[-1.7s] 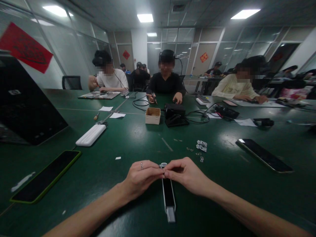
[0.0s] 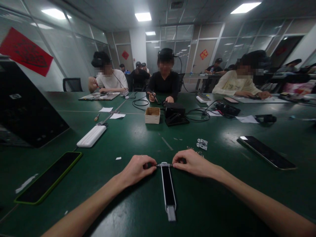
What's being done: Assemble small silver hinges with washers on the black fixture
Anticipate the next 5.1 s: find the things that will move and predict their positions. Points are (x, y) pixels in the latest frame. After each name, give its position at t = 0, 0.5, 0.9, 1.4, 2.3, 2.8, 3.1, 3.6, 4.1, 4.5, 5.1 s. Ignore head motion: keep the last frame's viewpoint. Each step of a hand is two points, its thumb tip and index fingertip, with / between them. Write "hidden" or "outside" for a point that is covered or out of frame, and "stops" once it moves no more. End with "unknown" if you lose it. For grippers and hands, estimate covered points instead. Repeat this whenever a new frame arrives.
small silver washer: hidden hidden hidden hidden hidden hidden hidden (199, 147) (197, 151) (187, 157) (176, 164)
right hand: (173, 165)/(172, 167) (172, 165)/(172, 167) (172, 166)/(172, 167) (197, 145)/(196, 147) (203, 150)/(201, 153) (203, 151)/(202, 154) (202, 153)/(201, 154) (202, 152)/(202, 154) (200, 152)/(200, 154) (191, 160)/(188, 161) (180, 166)/(176, 166)

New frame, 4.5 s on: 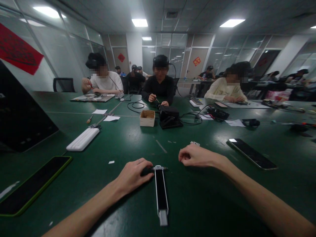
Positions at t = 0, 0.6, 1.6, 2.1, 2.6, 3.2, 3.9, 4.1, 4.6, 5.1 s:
small silver washer: (180, 160) (170, 167) (168, 167) (168, 167) (166, 168) (166, 167) hidden hidden hidden hidden
right hand: (184, 163)/(181, 163) (173, 169)/(170, 169) (171, 168)/(168, 168) (170, 168)/(168, 168) (170, 172)/(166, 170) (167, 171)/(166, 169) stops

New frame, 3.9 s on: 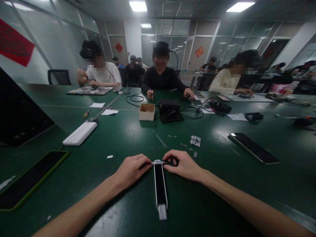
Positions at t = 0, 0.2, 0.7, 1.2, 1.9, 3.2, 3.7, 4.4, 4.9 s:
right hand: (165, 167)/(163, 161) (164, 166)/(164, 163) (165, 166)/(164, 163) (166, 166)/(164, 163) (167, 166)/(165, 163) (165, 166)/(164, 163) (165, 166)/(164, 162) (165, 166)/(163, 162) (177, 159)/(173, 154)

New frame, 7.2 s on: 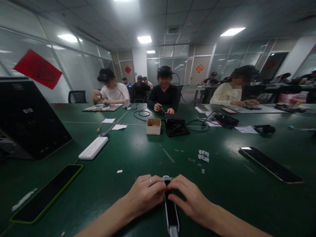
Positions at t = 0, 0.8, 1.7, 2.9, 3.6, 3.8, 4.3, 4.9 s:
black fixture with silver frame: (171, 208) (171, 206) (171, 205) (170, 204) (169, 204) (168, 201) stops
left hand: (161, 187)/(166, 192) (155, 179)/(159, 181) (156, 179)/(159, 179) (160, 181)/(161, 181) stops
right hand: (170, 195)/(167, 193) (178, 180)/(174, 181) (177, 180)/(174, 181) (177, 181)/(173, 181) (202, 158)/(199, 156) (200, 163)/(196, 161) (195, 165)/(192, 164) (199, 164)/(194, 164)

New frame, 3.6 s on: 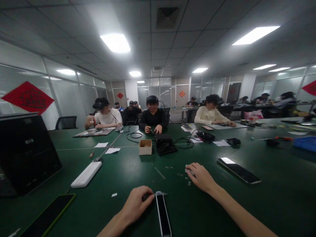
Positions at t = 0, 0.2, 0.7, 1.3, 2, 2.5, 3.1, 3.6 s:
right hand: (187, 171)/(185, 170) (186, 176)/(184, 175) (183, 179)/(180, 178) (186, 177)/(182, 178) (188, 180)/(187, 178) (186, 178)/(185, 178) stops

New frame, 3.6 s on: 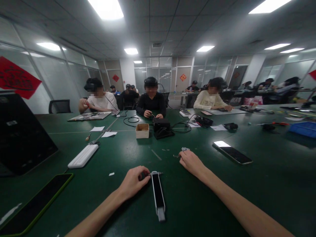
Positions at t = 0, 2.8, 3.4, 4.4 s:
black fixture with silver frame: (157, 193) (157, 187) (158, 192) (158, 194)
right hand: (182, 159)/(179, 158) (236, 149)/(233, 146) (205, 152)/(203, 150) (163, 173)/(161, 174)

